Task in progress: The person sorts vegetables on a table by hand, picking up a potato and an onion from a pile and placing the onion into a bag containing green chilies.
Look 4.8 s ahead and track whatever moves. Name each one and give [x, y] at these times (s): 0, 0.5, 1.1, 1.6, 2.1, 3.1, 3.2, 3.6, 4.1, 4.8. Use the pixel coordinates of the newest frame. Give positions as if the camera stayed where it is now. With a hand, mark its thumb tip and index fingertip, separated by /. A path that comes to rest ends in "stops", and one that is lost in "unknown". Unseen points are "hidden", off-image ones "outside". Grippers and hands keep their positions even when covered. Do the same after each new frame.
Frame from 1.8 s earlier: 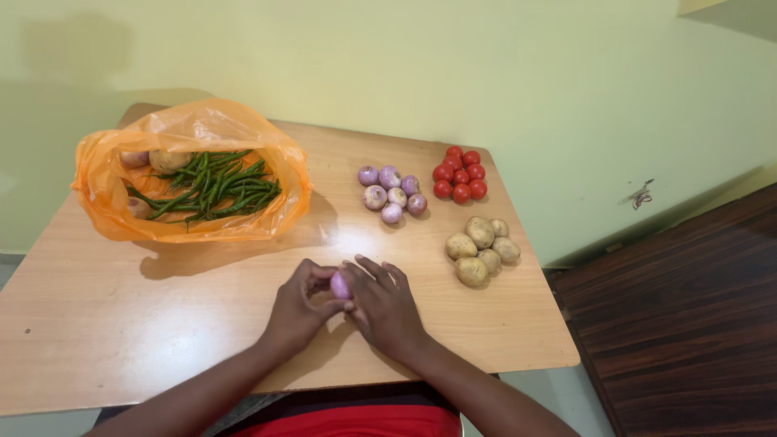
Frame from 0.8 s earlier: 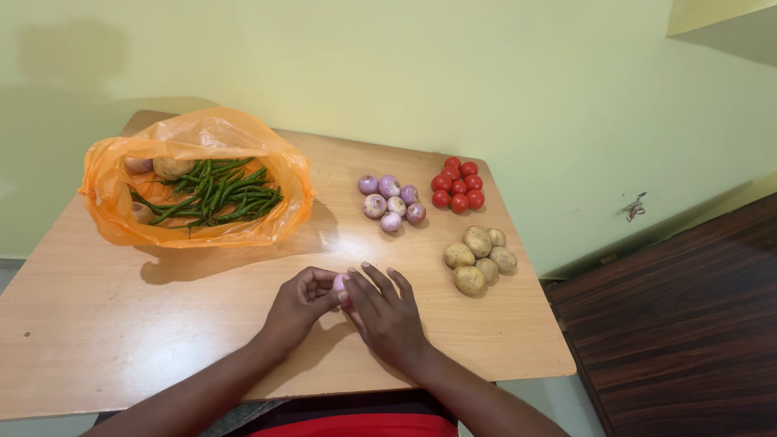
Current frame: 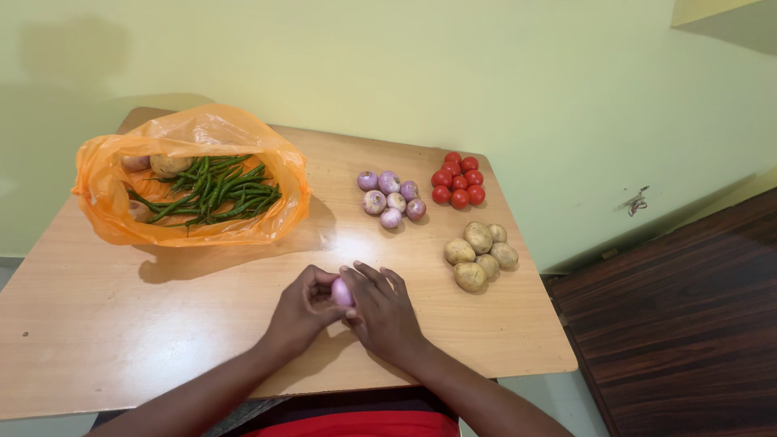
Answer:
left hand: [351, 309]/[341, 283] [349, 305]/[340, 284] [345, 299]/[343, 283] [346, 302]/[342, 281] [351, 307]/[343, 282] [348, 307]/[347, 279] [350, 310]/[349, 279] [340, 295]/[344, 282] [340, 291]/[346, 276] [346, 297]/[343, 277]

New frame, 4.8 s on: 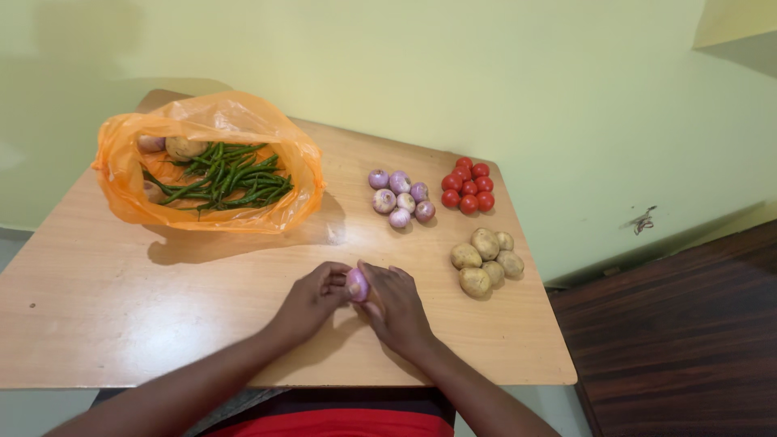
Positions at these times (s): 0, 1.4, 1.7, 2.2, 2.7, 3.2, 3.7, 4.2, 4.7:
left hand: [354, 291]/[352, 272] [360, 307]/[349, 273] [351, 292]/[354, 276] [359, 297]/[352, 275] [358, 306]/[349, 274] [354, 292]/[351, 275] [348, 285]/[348, 272] [354, 292]/[350, 277] [355, 303]/[349, 273]

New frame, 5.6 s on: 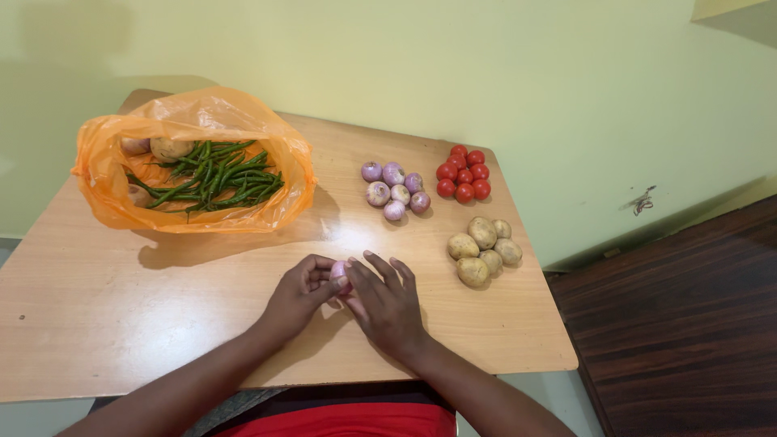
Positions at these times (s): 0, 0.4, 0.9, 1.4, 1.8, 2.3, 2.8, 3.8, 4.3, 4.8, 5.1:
left hand: [344, 286]/[343, 272] [355, 299]/[343, 273] [350, 302]/[338, 272] [341, 283]/[345, 274] [353, 300]/[343, 273] [356, 301]/[348, 276] [335, 275]/[339, 270] [336, 276]/[343, 271] [338, 282]/[343, 269] [354, 304]/[341, 271] [339, 282]/[345, 265]

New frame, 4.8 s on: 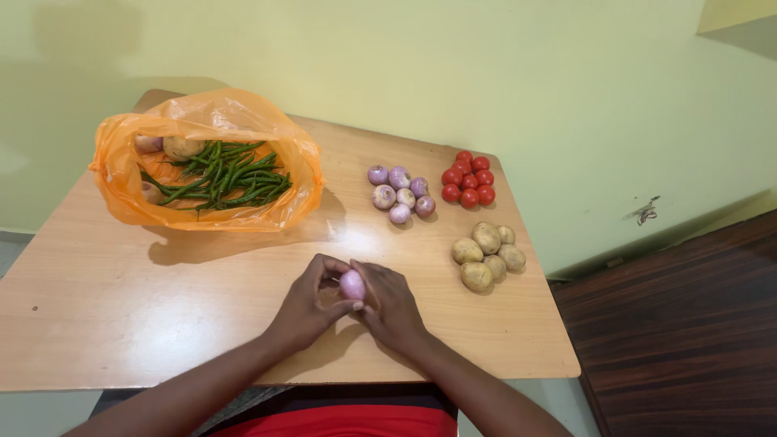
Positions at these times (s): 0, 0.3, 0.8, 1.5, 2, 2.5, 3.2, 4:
left hand: [357, 304]/[344, 272] [343, 282]/[348, 266] [347, 286]/[348, 268] [350, 289]/[355, 269] [353, 293]/[350, 272] [352, 292]/[351, 271] [351, 294]/[351, 271] [340, 279]/[349, 271]

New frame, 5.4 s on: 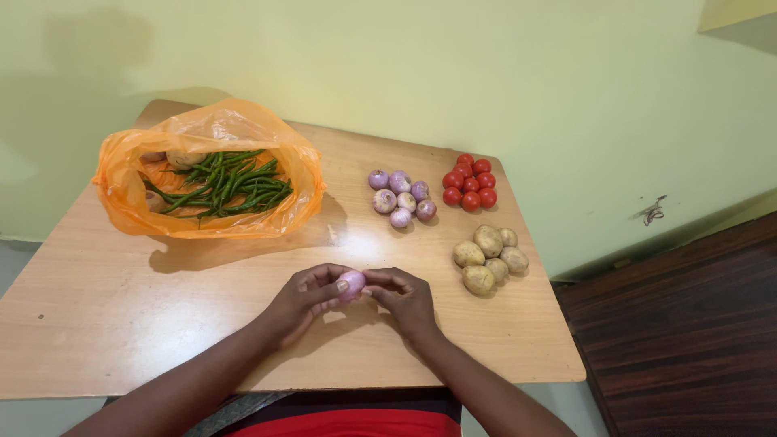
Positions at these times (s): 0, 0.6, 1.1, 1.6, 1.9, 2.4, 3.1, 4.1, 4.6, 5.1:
purple onion: [351, 285] [349, 289] [347, 285] [349, 285] [353, 288] [350, 285] [356, 286] [416, 229] [415, 225] [404, 223]
left hand: [343, 285]/[353, 275] [357, 303]/[348, 273] [358, 301]/[350, 274] [354, 301]/[351, 271] [354, 298]/[351, 271] [355, 300]/[350, 272] [354, 300]/[338, 268] [357, 307]/[350, 291] stops
right hand: [368, 291]/[365, 274] [354, 308]/[358, 267] [352, 307]/[356, 267] [352, 307]/[354, 265] [358, 308]/[358, 262] [354, 309]/[358, 267] [358, 303]/[361, 269] [415, 238]/[429, 215] stops

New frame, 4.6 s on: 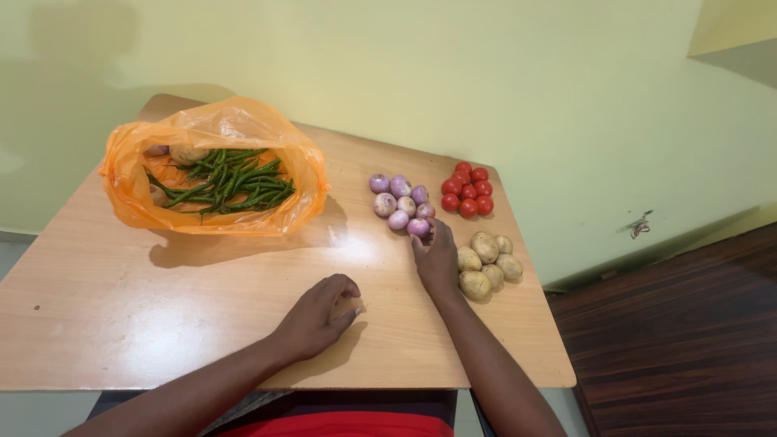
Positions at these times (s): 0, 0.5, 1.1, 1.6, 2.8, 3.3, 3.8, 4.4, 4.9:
pale brown onion: [158, 195] [158, 195] [158, 195] [158, 195] [190, 185] [330, 277] [355, 271] [355, 273] [353, 280]
orange plastic bag of green chilies: [216, 169] [216, 169] [216, 169] [216, 169] [196, 170] stops
left hand: [358, 311]/[352, 296] [357, 313]/[353, 297] [321, 266]/[316, 245] [169, 198]/[121, 180] [131, 208]/[115, 169] [308, 274]/[316, 267] [343, 278]/[354, 264] [340, 274]/[359, 259] [353, 297]/[346, 272]
right hand: [412, 237]/[429, 219] [408, 242]/[432, 216] [410, 242]/[428, 218] [361, 254]/[362, 236] [201, 204]/[195, 165] [331, 299]/[336, 258] [380, 280]/[381, 271] [394, 282]/[386, 266] [354, 305]/[359, 257]

